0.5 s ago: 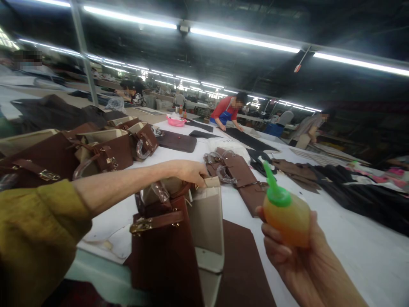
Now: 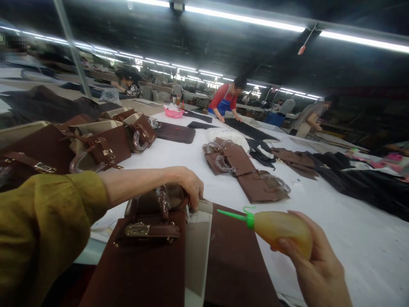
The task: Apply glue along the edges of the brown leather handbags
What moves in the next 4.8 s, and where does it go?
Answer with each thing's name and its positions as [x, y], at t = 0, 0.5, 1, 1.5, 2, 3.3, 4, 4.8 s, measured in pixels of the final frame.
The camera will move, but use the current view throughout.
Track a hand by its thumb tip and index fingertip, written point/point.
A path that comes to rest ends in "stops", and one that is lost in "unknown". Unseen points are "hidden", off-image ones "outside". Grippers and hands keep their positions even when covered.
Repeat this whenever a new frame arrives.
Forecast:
glue squeeze bottle with green nozzle: [281, 232] [266, 222] [264, 221] [262, 228] [261, 228] [258, 249] [252, 284] [260, 241]
brown leather handbag with gold clasp: [153, 256] [154, 256] [154, 256] [152, 255] [151, 253] [154, 260] [156, 258] [175, 207]
left hand: [196, 211]/[192, 207] [198, 213]/[197, 206] [196, 217]/[194, 215] [195, 215]/[192, 212] [194, 213]/[192, 209] [195, 215]/[192, 213] [195, 214]/[193, 212] [200, 189]/[199, 186]
right hand: [278, 234]/[288, 214] [265, 223]/[272, 208] [263, 220]/[270, 206] [263, 229]/[269, 213] [260, 228]/[268, 212] [256, 251]/[260, 232] [250, 291]/[253, 260] [262, 240]/[261, 229]

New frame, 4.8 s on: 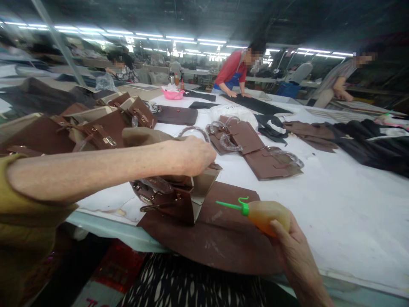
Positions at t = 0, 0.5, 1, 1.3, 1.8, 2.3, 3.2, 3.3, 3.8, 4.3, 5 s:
glue squeeze bottle with green nozzle: [268, 217] [239, 209] [237, 206] [237, 209] [236, 215] [236, 220] [232, 227] [233, 227] [234, 224] [232, 227] [231, 236]
brown leather handbag with gold clasp: [176, 188] [165, 191] [163, 193] [162, 198] [160, 207] [157, 216] [153, 229] [154, 229] [153, 229] [152, 232] [152, 233]
left hand: [202, 168]/[200, 166] [197, 185]/[199, 177] [193, 181]/[194, 180] [192, 184]/[191, 183] [189, 187]/[189, 186] [183, 196]/[183, 196] [177, 212]/[183, 207] [178, 212]/[183, 207] [177, 211]/[182, 207] [175, 214]/[183, 208] [176, 214]/[181, 210]
right hand: [270, 216]/[270, 205] [240, 212]/[247, 196] [237, 207]/[245, 194] [237, 209]/[243, 198] [234, 214]/[241, 203] [235, 219]/[240, 207] [233, 224]/[237, 214] [231, 225]/[237, 214] [231, 224]/[240, 212] [231, 222]/[237, 214] [228, 231]/[233, 220]

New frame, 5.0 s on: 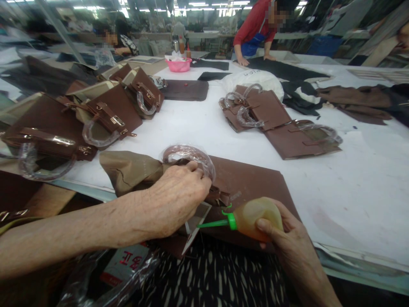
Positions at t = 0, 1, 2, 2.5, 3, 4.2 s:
glue squeeze bottle with green nozzle: [257, 219] [256, 235] [260, 238] [257, 241] [261, 240] [278, 245]
left hand: [195, 196]/[201, 192] [195, 195]/[201, 191] [196, 196]/[200, 192] [197, 193]/[199, 190] [200, 187]/[201, 186] [198, 186]/[199, 186]
right hand: [255, 215]/[257, 202] [254, 231]/[260, 214] [259, 233]/[264, 216] [257, 234]/[252, 224] [259, 230]/[253, 226] [275, 247]/[282, 221]

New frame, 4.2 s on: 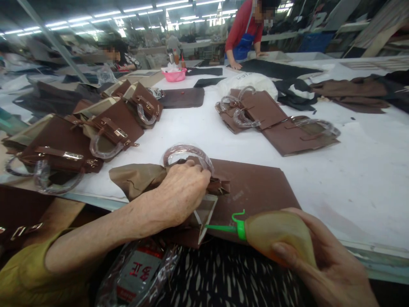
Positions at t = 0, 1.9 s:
brown leather handbag with gold clasp: [178, 211] [133, 140]
left hand: [199, 188]/[200, 188] [139, 118]/[138, 125]

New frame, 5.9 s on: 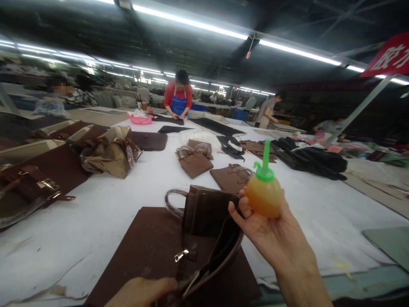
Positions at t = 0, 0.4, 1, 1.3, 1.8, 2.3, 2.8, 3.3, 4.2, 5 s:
glue squeeze bottle with green nozzle: [264, 194] [273, 200] [279, 207] [276, 208] [271, 203] [265, 196] [260, 198] [263, 198] [258, 207] [271, 208]
brown leather handbag with wrapped handles: [208, 239] [208, 235] [207, 242] [206, 243] [208, 238] [211, 246] [209, 256] [202, 247] [205, 237] [209, 236]
right hand: [274, 187]/[256, 184] [284, 194]/[263, 188] [286, 201]/[274, 188] [287, 200]/[270, 191] [283, 196]/[267, 188] [278, 188]/[256, 185] [268, 189]/[253, 183] [270, 189]/[257, 183] [261, 198]/[249, 193] [276, 197]/[257, 195]

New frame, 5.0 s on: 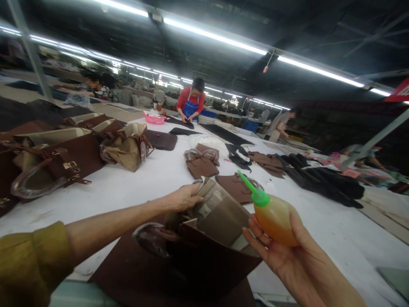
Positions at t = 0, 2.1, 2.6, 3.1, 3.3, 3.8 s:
glue squeeze bottle with green nozzle: [277, 219] [239, 237] [243, 239] [251, 240] [253, 237] [243, 231]
brown leather handbag with wrapped handles: [211, 239] [136, 280] [136, 279] [148, 256] [152, 248] [153, 247]
left hand: [204, 203]/[210, 198] [171, 226]/[173, 227] [172, 227]/[175, 230] unknown
right hand: [283, 208]/[263, 204] [239, 240]/[245, 222] [241, 242]/[247, 223] [250, 245]/[257, 226] [251, 239]/[258, 222] [243, 234]/[250, 218]

